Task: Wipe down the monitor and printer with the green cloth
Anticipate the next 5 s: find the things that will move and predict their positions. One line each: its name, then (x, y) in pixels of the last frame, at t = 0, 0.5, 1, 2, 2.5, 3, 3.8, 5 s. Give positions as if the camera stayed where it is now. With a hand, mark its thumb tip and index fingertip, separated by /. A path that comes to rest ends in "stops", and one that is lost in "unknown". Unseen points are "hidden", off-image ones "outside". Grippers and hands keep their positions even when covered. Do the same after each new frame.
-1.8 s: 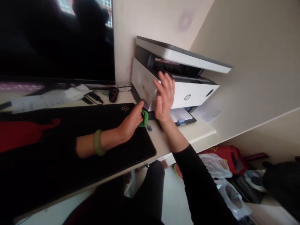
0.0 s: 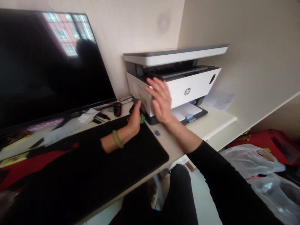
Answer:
green and gray cloth: (141, 116) (147, 128) (170, 120) (161, 127) (154, 123) (148, 120) (165, 124) (149, 123)
left hand: (140, 100)/(145, 98) (139, 106)/(150, 105) (156, 112)/(165, 116) (149, 130)/(153, 132) (113, 114)/(114, 115) unknown
right hand: (154, 103)/(142, 87) (167, 108)/(158, 91) (174, 107)/(167, 94) (157, 123)/(153, 117) (154, 124)/(149, 118) (147, 126)/(147, 115) (163, 122)/(160, 115) (148, 131)/(146, 121)

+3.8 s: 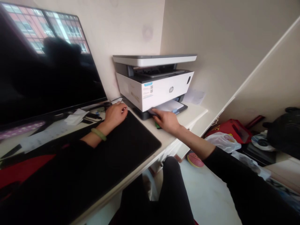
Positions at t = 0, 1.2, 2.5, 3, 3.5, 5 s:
green and gray cloth: (155, 119) (142, 119) (131, 107) (139, 117) (131, 110) (143, 118)
left hand: (125, 109)/(126, 110) (132, 110)/(136, 111) (129, 108)/(126, 98) (141, 121)/(137, 117) (130, 110)/(129, 107) (141, 113)/(136, 110)
right hand: (154, 117)/(150, 111) (141, 125)/(138, 117) (135, 100)/(132, 97) (154, 80)/(151, 71) (156, 85)/(153, 71) (158, 87)/(158, 73)

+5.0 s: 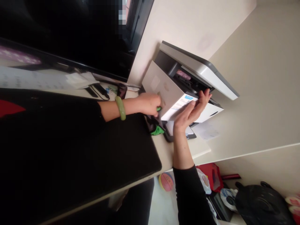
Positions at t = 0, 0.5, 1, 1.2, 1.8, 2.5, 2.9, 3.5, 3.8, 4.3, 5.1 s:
green and gray cloth: (155, 124) (154, 123) (155, 124) (155, 123) (156, 124) (148, 102) (151, 98) (157, 110) (157, 109) (156, 109) (154, 110)
left hand: (155, 117)/(154, 111) (155, 116)/(152, 113) (155, 118)/(151, 115) (155, 116)/(150, 114) (156, 117)/(152, 116) (152, 88)/(147, 87) (160, 90)/(161, 91) (158, 100)/(163, 105) (165, 107)/(160, 103) (163, 105)/(164, 104) (162, 102)/(160, 102)
right hand: (194, 104)/(202, 89) (184, 106)/(197, 89) (178, 104)/(196, 88) (178, 104)/(196, 88) (178, 105)/(195, 88) stops

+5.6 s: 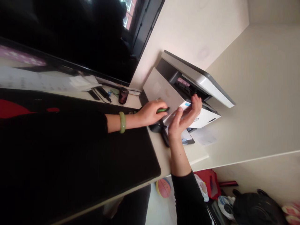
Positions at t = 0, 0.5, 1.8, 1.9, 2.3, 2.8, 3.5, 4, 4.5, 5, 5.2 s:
green and gray cloth: (158, 117) (155, 115) (151, 114) (152, 116) (150, 114) (153, 118) (155, 119) (151, 117) (147, 114) (145, 112) (146, 111)
left hand: (163, 109)/(162, 109) (162, 108)/(161, 109) (161, 105)/(161, 106) (162, 105)/(161, 105) (161, 104)/(161, 105) (162, 108)/(162, 109) (162, 112)/(161, 112) (160, 110)/(159, 112) (151, 99)/(157, 98) (151, 98)/(157, 95) (154, 97)/(157, 96)

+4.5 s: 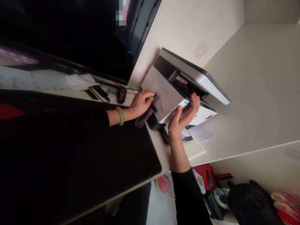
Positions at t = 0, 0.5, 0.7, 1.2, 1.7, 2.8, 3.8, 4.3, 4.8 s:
left hand: (151, 98)/(156, 97) (151, 97)/(157, 94) (154, 96)/(156, 94) (157, 98)/(158, 98) (158, 98)/(159, 98) (159, 104)/(160, 104) (160, 108)/(159, 108) stops

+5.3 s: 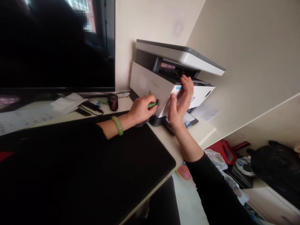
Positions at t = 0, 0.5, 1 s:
green and gray cloth: (148, 112) (142, 113) (142, 110)
left hand: (154, 105)/(153, 105) (150, 100)/(149, 100) (152, 92)/(150, 95)

